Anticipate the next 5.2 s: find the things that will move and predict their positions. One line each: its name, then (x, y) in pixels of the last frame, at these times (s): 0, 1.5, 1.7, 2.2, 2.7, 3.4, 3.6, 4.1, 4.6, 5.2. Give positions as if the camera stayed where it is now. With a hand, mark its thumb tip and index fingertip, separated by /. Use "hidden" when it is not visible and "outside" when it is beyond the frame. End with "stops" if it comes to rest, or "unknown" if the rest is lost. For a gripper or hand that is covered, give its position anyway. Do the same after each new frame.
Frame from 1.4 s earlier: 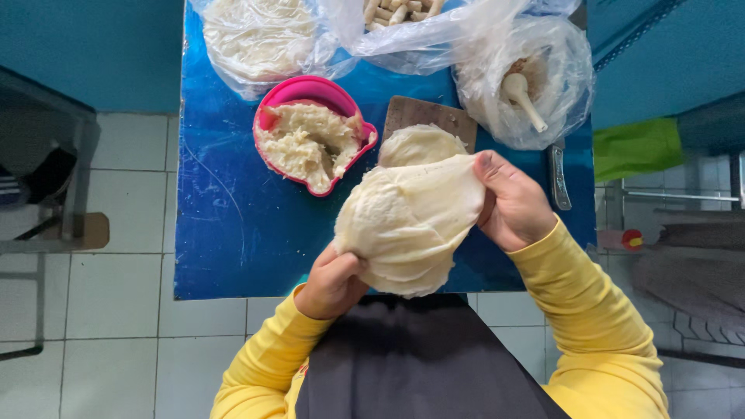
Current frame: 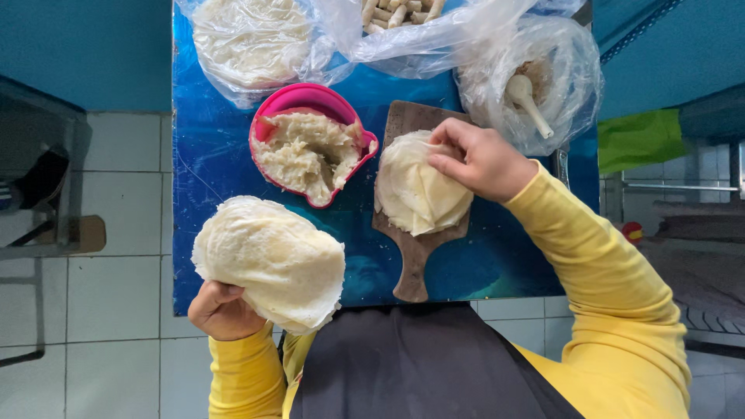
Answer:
stack of thin round pastry wrappers: (271, 262) (356, 223) (374, 213) (387, 219) (383, 219) (405, 275) (392, 287) (306, 281) (291, 266) (288, 264)
thin round pastry wrapper: hidden hidden hidden hidden hidden (445, 242) (453, 235) (507, 172) (422, 184) (414, 196)
left hand: (230, 289)/(235, 235) (328, 265)/(347, 207) (361, 260)/(381, 201) (380, 258)/(391, 208) (381, 260)/(393, 208) (373, 280)/(404, 243) (349, 288)/(382, 250) (257, 296)/(274, 255) (246, 289)/(257, 252) (243, 288)/(257, 245)
right hand: (431, 160)/(433, 147) (427, 159)/(435, 145) (403, 256)/(403, 241) (414, 245)/(412, 231) (413, 247)/(409, 237) (441, 212)/(443, 226) (453, 185)/(454, 200) (492, 144)/(490, 156) (428, 154)/(430, 156) (419, 162)/(411, 158)

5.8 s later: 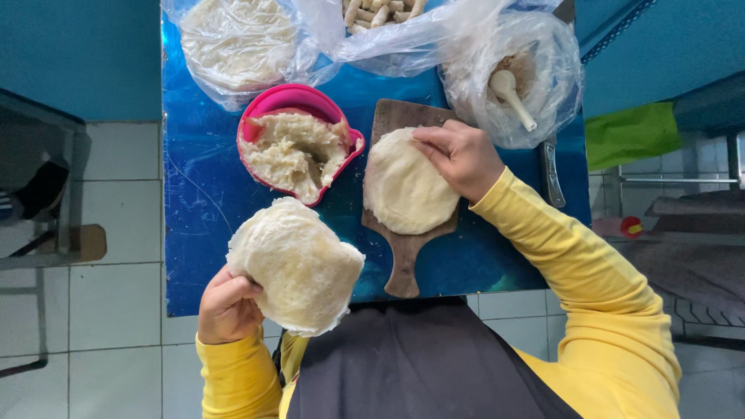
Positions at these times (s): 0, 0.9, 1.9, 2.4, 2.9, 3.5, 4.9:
stack of thin round pastry wrappers: (294, 267) (374, 209) (384, 206) (390, 209) (394, 214) (398, 214) (406, 217)
left hand: (251, 288)/(266, 248) (363, 263)/(379, 201) (376, 250)/(401, 206) (379, 242)/(407, 208) (388, 245)/(407, 211) (380, 232)/(403, 243) (391, 253)/(388, 199)
right hand: (419, 147)/(416, 134) (395, 262)/(395, 244) (391, 246)/(398, 237) (400, 240)/(401, 229) (405, 238)/(406, 228) (399, 252)/(407, 233) (421, 224)/(415, 214)

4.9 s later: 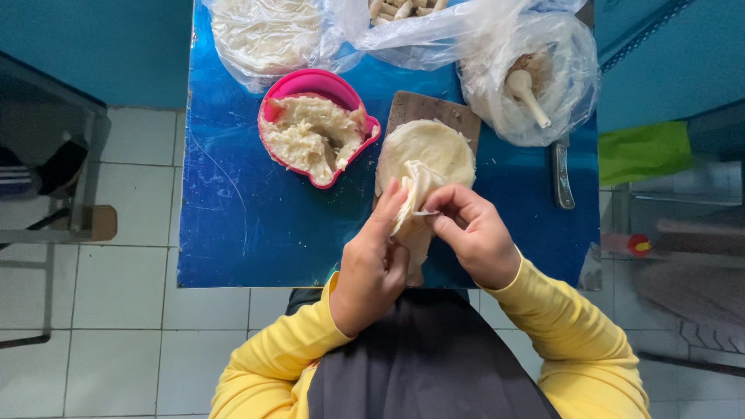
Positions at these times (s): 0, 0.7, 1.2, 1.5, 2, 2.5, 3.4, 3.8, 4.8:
stack of thin round pastry wrappers: (416, 209) (417, 222) (413, 226) (426, 214) (414, 216) (409, 204) (401, 208) (396, 210) (400, 218)
left hand: (399, 243)/(399, 188) (399, 240)/(407, 202) (402, 220)/(407, 201) (400, 250)/(423, 204) (408, 226)/(400, 204) (385, 211)/(390, 194) (372, 203)/(380, 202) (398, 206)/(393, 189) (396, 206)/(393, 190)
right hand: (430, 218)/(424, 208) (432, 216)/(440, 199) (442, 212)/(434, 198) (430, 240)/(433, 210) (440, 211)/(436, 202) (439, 218)/(434, 204) (438, 199)/(429, 193) (414, 213)/(419, 208) (420, 215)/(411, 209)

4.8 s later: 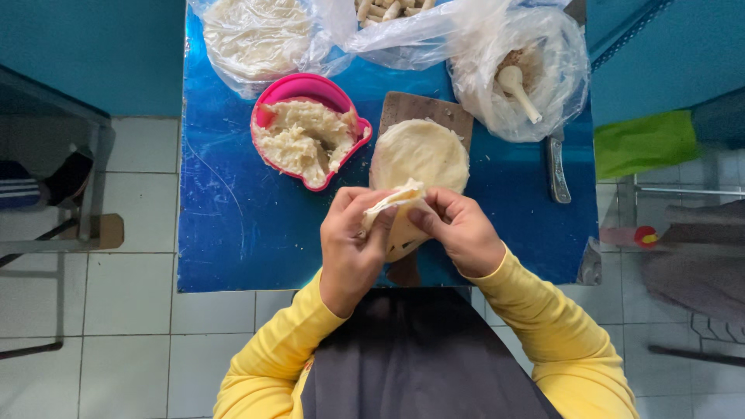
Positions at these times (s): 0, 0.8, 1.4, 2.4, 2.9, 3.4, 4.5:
stack of thin round pastry wrappers: (397, 218) (386, 208) (263, 206) (274, 207) (275, 208) (289, 207) (415, 135)
thin round pastry wrapper: hidden hidden (454, 213) (402, 208) (419, 185) (417, 179) (438, 139)
left hand: (391, 207)/(388, 190) (350, 197)/(354, 188) (208, 208)/(215, 182) (224, 207)/(227, 186) (229, 207)/(232, 188) (246, 203)/(252, 185) (332, 121)/(405, 117)
right hand: (416, 215)/(409, 208) (442, 192)/(421, 184) (465, 183)/(446, 191) (406, 187)/(396, 179) (418, 161)/(402, 155) (411, 148)/(397, 129) (453, 116)/(448, 98)

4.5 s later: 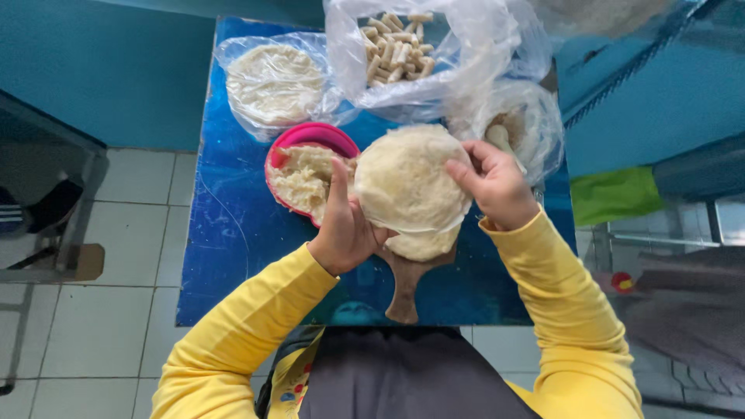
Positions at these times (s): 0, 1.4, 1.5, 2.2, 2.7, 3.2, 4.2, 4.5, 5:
stack of thin round pastry wrappers: (412, 180) (394, 200) (396, 205) (406, 226) (413, 229) (407, 232) (410, 226) (411, 221) (403, 218)
left hand: (337, 164)/(403, 163) (403, 243)/(416, 205) (399, 248)/(416, 212) (398, 265)/(423, 229) (399, 232)/(417, 219) (395, 231)/(413, 231) (405, 235)/(414, 180) (397, 230)/(410, 183) (392, 211)/(405, 197)
right hand: (446, 165)/(442, 149) (417, 224)/(411, 208) (423, 216)/(415, 203) (413, 218)/(413, 208) (430, 188)/(426, 184) (405, 228)/(417, 213) (414, 214)/(418, 196) (424, 191)/(427, 188) (448, 173)/(447, 177)

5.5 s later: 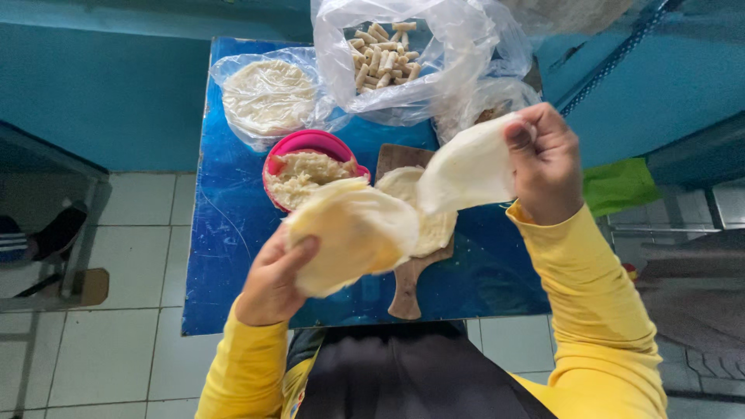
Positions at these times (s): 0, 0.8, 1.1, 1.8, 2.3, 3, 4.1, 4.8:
stack of thin round pastry wrappers: (349, 235) (277, 252) (286, 251) (308, 249) (308, 227) (312, 226) (394, 212) (381, 208)
thin round pastry wrapper: (471, 165) (411, 218) (412, 218) (411, 217) (413, 205) (414, 204) (429, 191) (429, 191)
left hand: (310, 240)/(322, 207) (237, 260)/(249, 228) (245, 257)/(256, 226) (269, 254)/(284, 221) (268, 236)/(281, 203) (274, 234)/(285, 200) (359, 216)/(372, 185) (363, 233)/(391, 203)
right hand: (509, 124)/(508, 132) (416, 199)/(403, 193) (410, 188)/(398, 179) (407, 187)/(396, 167) (397, 245)/(402, 233) (394, 246)/(395, 239) outside (394, 230)/(398, 221)

